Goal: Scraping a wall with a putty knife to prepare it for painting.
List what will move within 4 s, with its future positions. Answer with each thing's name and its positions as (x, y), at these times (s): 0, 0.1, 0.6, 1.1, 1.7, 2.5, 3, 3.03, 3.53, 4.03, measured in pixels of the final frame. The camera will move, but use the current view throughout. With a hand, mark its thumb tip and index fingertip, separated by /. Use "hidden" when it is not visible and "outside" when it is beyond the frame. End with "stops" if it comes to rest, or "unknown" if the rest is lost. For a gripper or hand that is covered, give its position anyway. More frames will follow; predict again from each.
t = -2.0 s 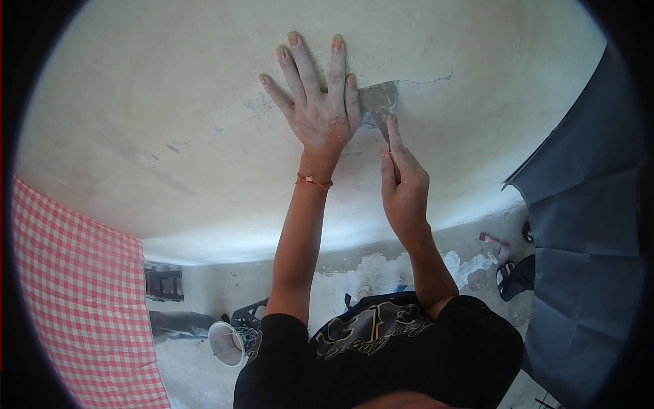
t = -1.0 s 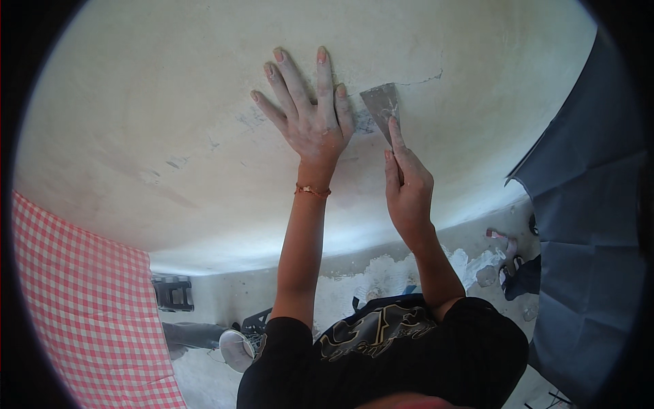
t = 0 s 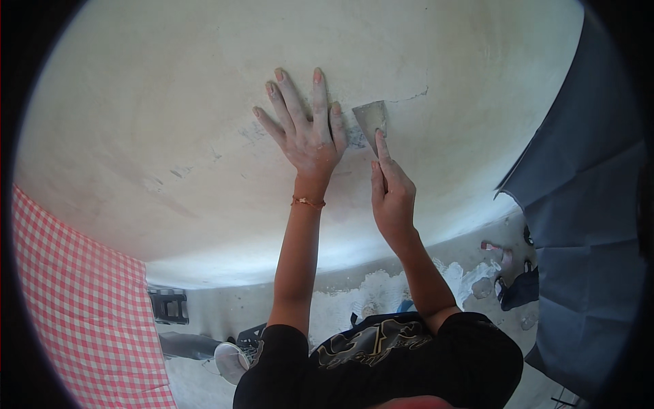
metal putty knife with wooden handle: (373, 130) (372, 128) (380, 128) (377, 127) (369, 122) (372, 125) (356, 109) (353, 105) (308, 147) (327, 149)
left hand: (333, 103)/(316, 69) (334, 101)/(317, 67) (335, 101)/(321, 67) (336, 102)/(320, 68) (333, 101)/(319, 68) (331, 102)/(317, 68) (326, 119)/(319, 81) (330, 126)/(318, 90) (309, 158)/(337, 172) (326, 158)/(342, 182)
right hand: (376, 163)/(379, 132) (375, 164)/(378, 133) (381, 164)/(385, 132) (382, 163)/(382, 131) (377, 159)/(378, 127) (377, 158)/(378, 126) (363, 154)/(360, 119) (360, 149)/(358, 114) (338, 173)/(317, 149) (332, 74)/(304, 51)

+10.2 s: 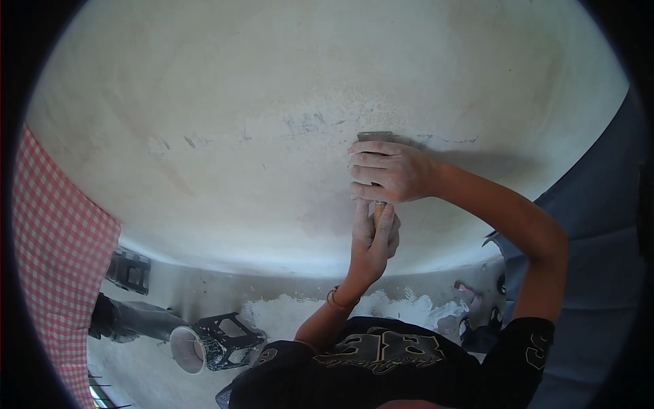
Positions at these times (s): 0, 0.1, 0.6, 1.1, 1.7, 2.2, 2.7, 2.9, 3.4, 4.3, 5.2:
metal putty knife with wooden handle: (374, 164) (375, 163) (359, 153) (343, 142) (309, 141) (335, 141) (349, 138) (356, 148) (371, 158) (382, 163) (380, 165)
left hand: (386, 205)/(382, 186) (383, 206)/(382, 190) (365, 190)/(367, 181) (347, 177)/(347, 167) (318, 167)/(317, 154) (339, 170)/(339, 157) (349, 176)/(347, 157) (357, 184)/(356, 164) (370, 199)/(365, 174) (378, 205)/(377, 180) (383, 204)/(385, 193)
right hand: (365, 190)/(364, 183) (361, 194)/(374, 187) (349, 174)/(360, 172) (332, 163)/(342, 160) (327, 158)/(326, 148) (328, 130)/(318, 141) (343, 127)/(334, 146) (350, 133)/(341, 152) (367, 144)/(354, 166) (378, 148)/(365, 170) (378, 157)/(358, 182)

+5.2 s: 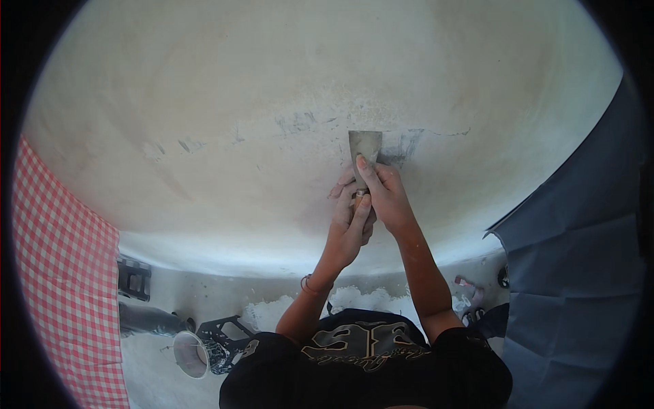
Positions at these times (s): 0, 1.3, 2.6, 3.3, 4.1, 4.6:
metal putty knife with wooden handle: (364, 164) (365, 157) (357, 172) (378, 182) (394, 169) (393, 169)
left hand: (368, 200)/(369, 189) (356, 172)/(370, 182) (352, 187)/(370, 201) (380, 202)/(388, 196) (400, 196)/(398, 183) (396, 193)/(400, 190)
right hand: (361, 157)/(344, 180) (360, 153)/(348, 184) (366, 174)/(357, 190) (377, 175)/(372, 195) (391, 163)/(383, 181) (389, 164)/(381, 183)

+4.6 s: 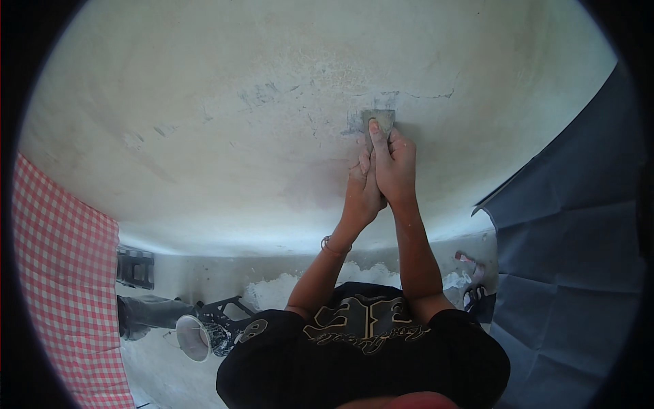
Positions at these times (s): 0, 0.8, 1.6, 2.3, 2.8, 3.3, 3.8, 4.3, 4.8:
metal putty knife with wooden handle: (377, 135) (382, 139) (382, 135) (382, 125) (382, 132) (380, 120) (378, 128) (376, 129) (376, 139)
left hand: (382, 160)/(387, 157) (381, 162)/(386, 152) (380, 157)/(384, 147) (376, 145)/(387, 152) (377, 147)/(389, 158) (373, 143)/(386, 152) (373, 143)/(385, 152) (372, 150)/(385, 158) (371, 150)/(386, 157)
right hand: (371, 129)/(365, 150) (377, 127)/(370, 148) (378, 124)/(370, 143) (379, 116)/(368, 136) (378, 118)/(369, 139) unknown

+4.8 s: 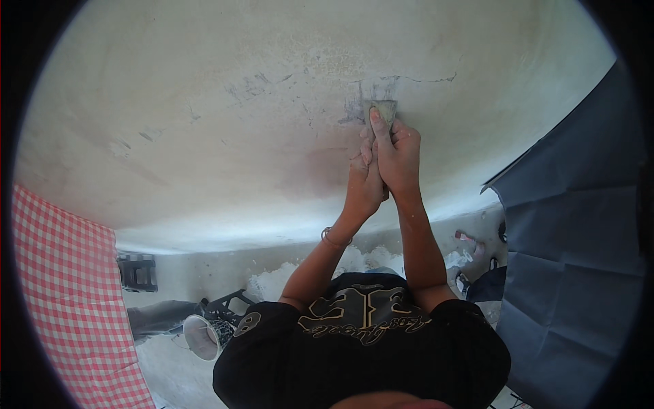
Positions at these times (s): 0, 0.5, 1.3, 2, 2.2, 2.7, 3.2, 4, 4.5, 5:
metal putty knife with wooden handle: (378, 123) (376, 104) (386, 110) (385, 99) (387, 114) (386, 107) (384, 110) (376, 104) (379, 112) (375, 110)
left hand: (374, 135)/(389, 140) (372, 127)/(387, 133) (385, 141)/(392, 133) (380, 124)/(395, 133) (381, 129)/(394, 134) (384, 135)/(391, 127) (377, 130)/(390, 126) (370, 128)/(385, 131) stops
right hand: (372, 108)/(367, 130) (374, 93)/(367, 118) (379, 102)/(372, 124) (382, 87)/(372, 114) (381, 101)/(374, 127) (380, 98)/(373, 121) (377, 99)/(370, 121) (368, 94)/(362, 122) stops

